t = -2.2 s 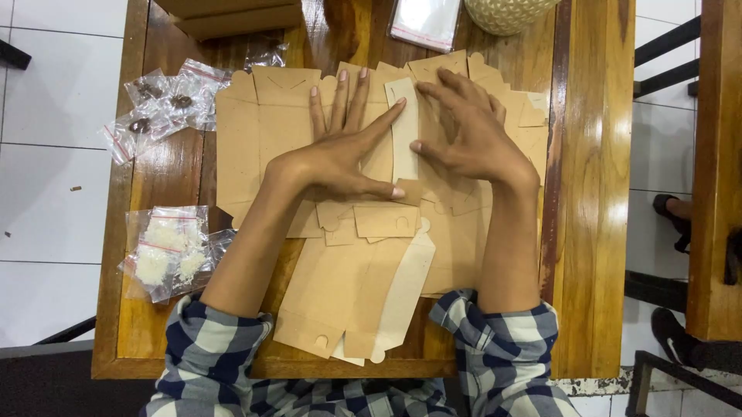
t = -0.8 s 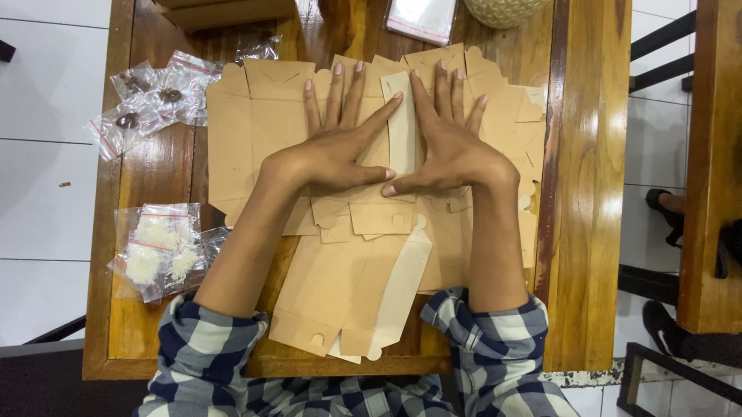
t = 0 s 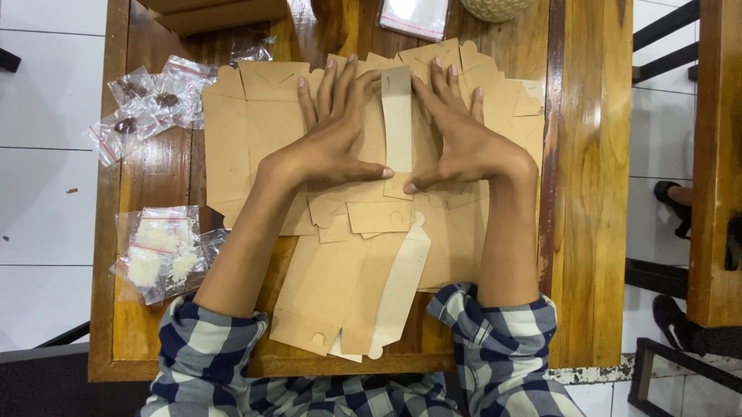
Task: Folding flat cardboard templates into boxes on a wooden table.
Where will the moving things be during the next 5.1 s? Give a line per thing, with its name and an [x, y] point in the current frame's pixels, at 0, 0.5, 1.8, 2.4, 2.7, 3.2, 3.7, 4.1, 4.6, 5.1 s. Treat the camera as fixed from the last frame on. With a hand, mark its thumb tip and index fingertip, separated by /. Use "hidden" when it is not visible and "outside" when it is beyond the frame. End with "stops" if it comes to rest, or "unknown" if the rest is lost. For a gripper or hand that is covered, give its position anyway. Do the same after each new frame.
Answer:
left hand: [392, 179]/[380, 74] [390, 177]/[389, 108] [383, 177]/[383, 130] [390, 177]/[387, 130] [391, 176]/[386, 130] [397, 178]/[386, 129] [387, 175]/[378, 130] stops
right hand: [405, 193]/[415, 71] [389, 197]/[411, 69] [372, 197]/[403, 67] [408, 198]/[407, 76] [409, 200]/[410, 76] [387, 181]/[403, 72] [393, 97]/[397, 65] [395, 97]/[399, 63] [410, 98]/[403, 63] [405, 99]/[403, 62]

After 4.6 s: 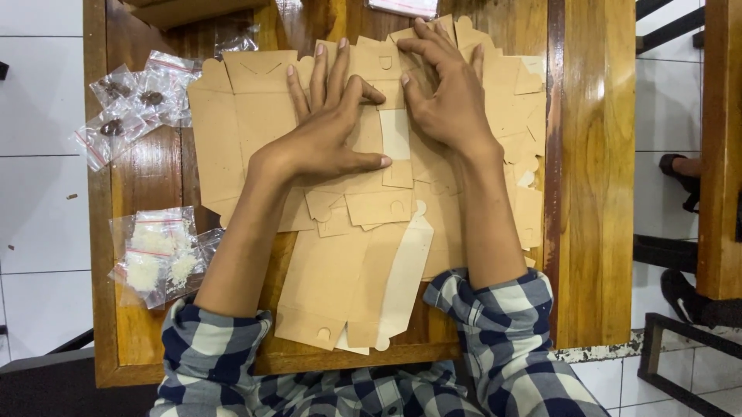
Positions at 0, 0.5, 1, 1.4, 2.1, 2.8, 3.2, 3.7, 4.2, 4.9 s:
flat brown cardboard box template: [303, 131] [302, 130] [303, 131] [302, 131] [302, 131] [316, 131] [310, 104] [381, 142] [373, 89] [378, 91]
left hand: [386, 164]/[375, 114] [386, 165]/[373, 114] [386, 164]/[364, 125] [386, 165]/[366, 124] [386, 164]/[366, 126] [365, 141]/[357, 36] [316, 134]/[300, 30] [389, 93]/[383, 74] [272, 148]/[323, 57] [322, 215]/[339, 185]
right hand: [406, 80]/[396, 43] [400, 82]/[396, 42] [402, 85]/[398, 45] [393, 83]/[395, 46] [393, 84]/[393, 45] [402, 110]/[400, 80] [430, 87]/[427, 19] [472, 248]/[436, 162] [393, 181]/[353, 130] [457, 189]/[440, 169]

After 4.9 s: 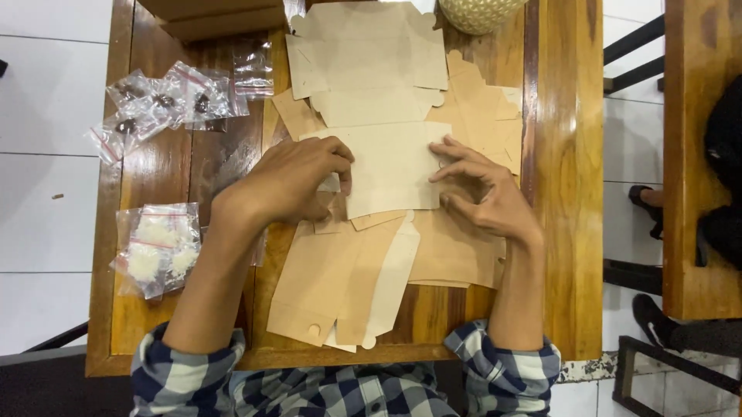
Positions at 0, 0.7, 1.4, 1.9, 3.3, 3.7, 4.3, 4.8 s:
left hand: [319, 220]/[337, 193] [339, 165]/[325, 155] [422, 233]/[414, 174] [422, 234]/[415, 176] [418, 231]/[411, 179] [418, 234]/[399, 169] [334, 188]/[354, 163] [339, 174]/[354, 147]
right hand: [443, 201]/[428, 183] [435, 172]/[453, 179] [427, 175]/[424, 165] [424, 154]/[432, 138] [426, 167]/[425, 145] [425, 173]/[424, 143] [413, 177]/[375, 161] [399, 188]/[354, 189]

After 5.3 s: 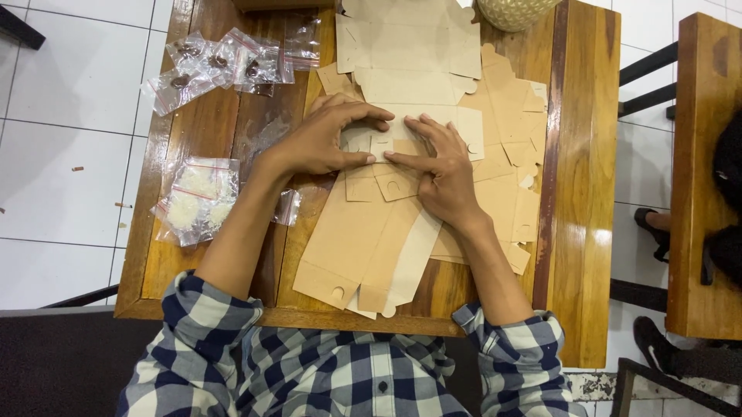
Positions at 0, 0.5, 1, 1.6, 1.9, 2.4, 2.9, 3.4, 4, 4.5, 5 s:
left hand: [371, 164]/[389, 123] [375, 140]/[391, 122] [370, 151]/[392, 124] [375, 140]/[392, 123] [371, 145]/[390, 123] [370, 159]/[389, 125] [375, 140]/[390, 123] [371, 154]/[389, 125] [376, 143]/[388, 123] [398, 163]/[386, 133] [380, 182]/[395, 176]
right hand: [428, 163]/[386, 157] [428, 163]/[386, 157] [429, 162]/[387, 157] [429, 163]/[388, 156] [430, 162]/[387, 156] [430, 163]/[388, 156] [429, 161]/[388, 156] [430, 163]/[388, 156] [462, 149]/[459, 102] [470, 157]/[469, 144] [491, 160]/[474, 162]

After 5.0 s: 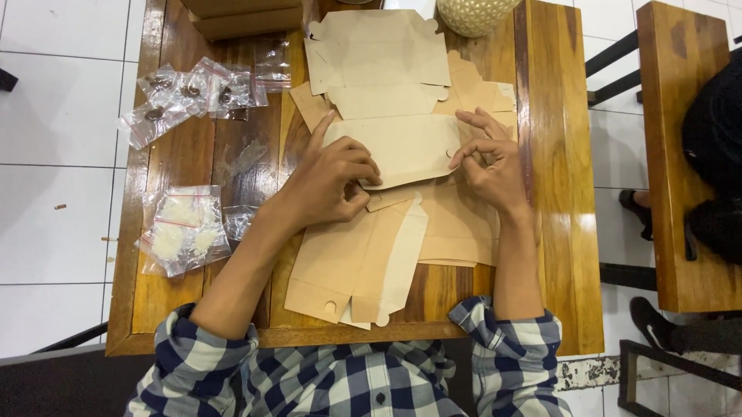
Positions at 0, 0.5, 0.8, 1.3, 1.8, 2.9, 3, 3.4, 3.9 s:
flat brown cardboard box template: [384, 104] [384, 109] [377, 120] [376, 128] stops
left hand: [362, 194]/[376, 187] [365, 198]/[373, 196] [362, 205]/[360, 209] [412, 227]/[407, 170] [420, 216]/[405, 181] [405, 201]/[402, 181] stops
right hand: [467, 162]/[451, 166] [476, 149]/[465, 136] [473, 152]/[460, 132] [442, 175]/[421, 147] [420, 190]/[433, 125] [420, 178]/[447, 115] [419, 186]/[445, 113] [419, 180]/[445, 114] [417, 154]/[448, 111]

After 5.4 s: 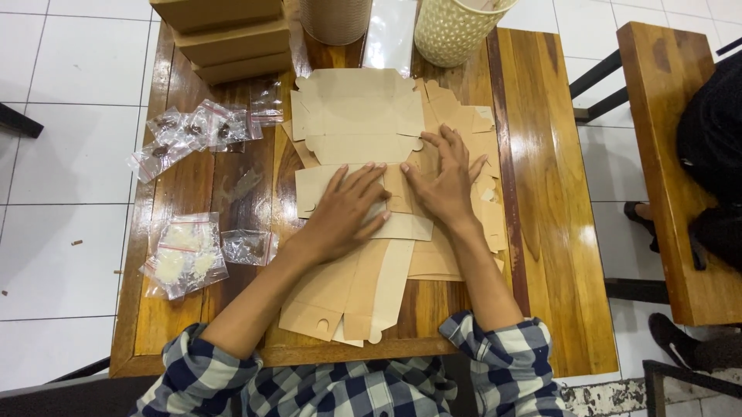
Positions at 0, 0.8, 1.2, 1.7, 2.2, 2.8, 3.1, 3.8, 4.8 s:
left hand: [387, 219]/[385, 202] [305, 169]/[298, 170] [312, 153]/[322, 164] [324, 179]/[329, 167] [318, 211]/[324, 180] [319, 176]/[324, 161] [324, 196]/[326, 168] [324, 179]/[326, 166] [327, 173]/[327, 161]
right hand: [402, 169]/[421, 137] [397, 188]/[398, 154] [401, 176]/[378, 158] [393, 195]/[348, 187] [392, 197]/[348, 189] [394, 196]/[348, 187] [394, 197]/[348, 187] [378, 201]/[346, 187] [372, 204]/[342, 192]

